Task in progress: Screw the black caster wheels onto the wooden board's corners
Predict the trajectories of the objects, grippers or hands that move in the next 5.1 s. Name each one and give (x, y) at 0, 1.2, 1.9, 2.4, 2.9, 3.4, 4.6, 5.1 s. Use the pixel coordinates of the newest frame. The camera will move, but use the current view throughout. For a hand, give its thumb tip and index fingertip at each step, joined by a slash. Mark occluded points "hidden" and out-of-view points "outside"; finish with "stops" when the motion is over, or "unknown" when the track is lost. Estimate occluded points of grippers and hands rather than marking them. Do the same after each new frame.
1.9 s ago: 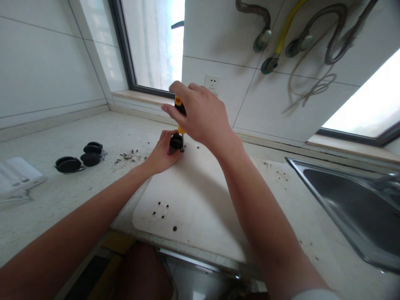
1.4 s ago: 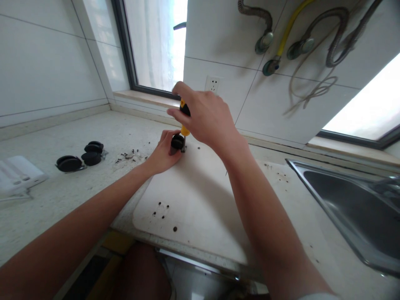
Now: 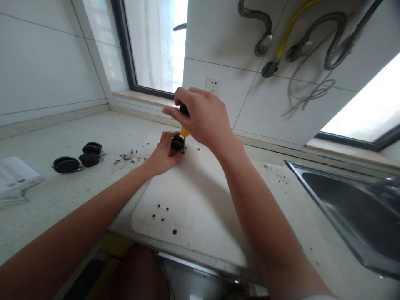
yellow and black screwdriver: (184, 120) (186, 121) (185, 122) (205, 103) (205, 99) (191, 81) (184, 84) (179, 84)
left hand: (176, 153)/(181, 137) (174, 150)/(180, 135) (175, 150)/(179, 137) (182, 150)/(181, 135) (178, 141)/(175, 128) (135, 160)/(136, 158) (154, 136)/(154, 129) (156, 135)/(158, 129)
right hand: (173, 108)/(173, 103) (177, 117)/(179, 112) (175, 122)/(184, 114) (193, 100)/(202, 96) (193, 96)/(202, 92) (174, 80)/(190, 75) (168, 78)/(184, 76) (161, 76)/(180, 76)

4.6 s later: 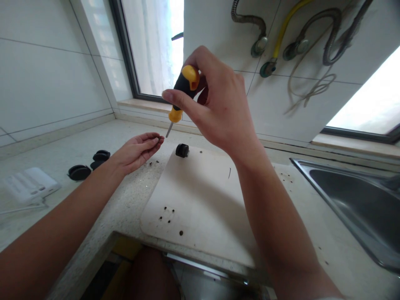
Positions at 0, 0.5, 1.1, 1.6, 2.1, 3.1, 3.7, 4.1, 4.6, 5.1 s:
yellow and black screwdriver: (182, 95) (177, 96) (191, 94) (199, 100) (175, 123) stops
small dark screw: (159, 138) (162, 137) (160, 133) (192, 150) (179, 154) stops
left hand: (158, 142)/(158, 135) (160, 140)/(161, 135) (158, 135)/(158, 129) (180, 153)/(177, 140) (177, 155)/(182, 143) stops
right hand: (167, 91)/(181, 88) (161, 91)/(177, 89) (179, 67)/(203, 86) (182, 83)/(210, 90) (160, 122)/(173, 116) (160, 123)/(167, 118) (160, 124)/(168, 118) (162, 118)/(168, 112) (162, 116)/(161, 111) (166, 111)/(162, 103)

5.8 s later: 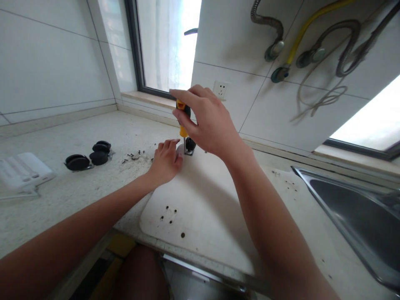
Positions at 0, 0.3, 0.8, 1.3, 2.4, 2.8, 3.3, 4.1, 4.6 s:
yellow and black screwdriver: (184, 121) (183, 121) (184, 122) (184, 125) (183, 125) (185, 123) (185, 124) (190, 110) (195, 103)
left hand: (179, 154)/(180, 141) (179, 154)/(180, 141) (179, 154)/(179, 143) (179, 154)/(180, 143) (179, 153)/(180, 144) (180, 153)/(180, 144) (180, 152)/(180, 143) (145, 152)/(144, 154) (166, 139)/(161, 137)
right hand: (180, 109)/(169, 102) (177, 111)/(173, 104) (176, 116)/(171, 109) (176, 120)/(166, 112) (179, 128)/(168, 113) (175, 126)/(169, 112) (173, 130)/(176, 114) (172, 110)/(180, 96) (174, 92)/(190, 90)

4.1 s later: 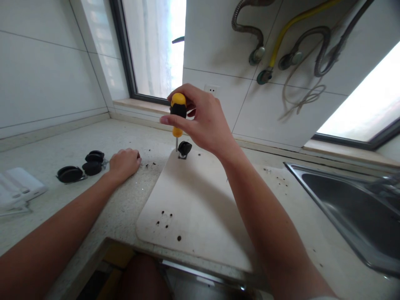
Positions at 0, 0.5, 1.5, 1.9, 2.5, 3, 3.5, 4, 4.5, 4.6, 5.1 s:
yellow and black screwdriver: (178, 117) (182, 110) (197, 99) (207, 94) (197, 104) (168, 104) (169, 110) (170, 111) (169, 111) (169, 111) (168, 115)
small dark screw: hidden (155, 144) (165, 135) (175, 128) (179, 138) (171, 143) (173, 152) stops
left hand: (139, 159)/(138, 161) (159, 145)/(154, 143) (167, 138)/(164, 133) (181, 156)/(183, 141) (188, 170)/(195, 151) (193, 174)/(201, 160) (194, 176)/(202, 164) (196, 175)/(202, 165) (194, 176)/(204, 167) stops
right hand: (160, 118)/(167, 104) (160, 102)/(176, 98) (188, 63)/(204, 92) (201, 61)/(215, 79) (186, 88)/(196, 82) (150, 91)/(158, 87) (153, 100)/(157, 94) (153, 102)/(159, 96) (153, 100)/(160, 96) (153, 100)/(160, 96) (152, 101)/(160, 103)

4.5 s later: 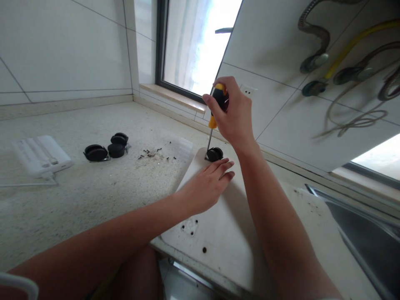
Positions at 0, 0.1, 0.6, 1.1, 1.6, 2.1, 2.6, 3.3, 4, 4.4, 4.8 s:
yellow and black screwdriver: (216, 109) (216, 109) (214, 113) (219, 120) (216, 118) (215, 115) (219, 117) (224, 114) (217, 117) (219, 119) (221, 121)
right hand: (204, 94)/(210, 91) (204, 94)/(210, 91) (203, 95)/(208, 98) (205, 96)/(207, 100) (209, 97)/(202, 87) (214, 98)/(206, 82) (216, 102)/(213, 84) (209, 107)/(212, 88) (209, 98)/(206, 94) (209, 106)/(210, 100) (214, 111)/(210, 99)

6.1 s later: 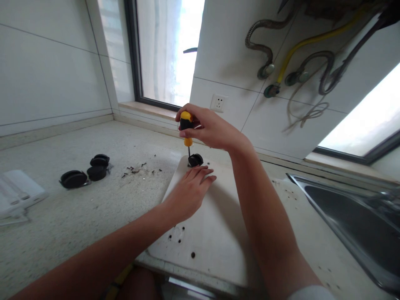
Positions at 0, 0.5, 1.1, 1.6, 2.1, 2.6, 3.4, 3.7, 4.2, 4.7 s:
yellow and black screwdriver: (187, 131) (195, 109) (239, 158) (238, 159) (237, 161) (238, 162) (238, 155) stops
black caster wheel: (196, 161) (196, 161) (190, 161) (209, 169) stops
black caster wheel: (97, 172) (97, 172) (97, 172) (97, 172) (98, 170) (114, 173) (171, 195) (176, 206) (177, 212) (173, 214)
left hand: (202, 186)/(215, 179) (202, 184)/(215, 177) (190, 165)/(189, 153) (182, 151)/(175, 140) (110, 173)/(95, 168) (124, 176)/(118, 169) (180, 204)/(178, 186) (182, 219)/(188, 205) (183, 223)/(187, 205) (180, 226)/(181, 207)
right hand: (181, 134)/(177, 123) (187, 109)/(192, 96) (240, 157)/(250, 163) (241, 156)/(248, 163) (240, 156)/(247, 163) (241, 156)/(247, 162) (242, 150)/(247, 156) stops

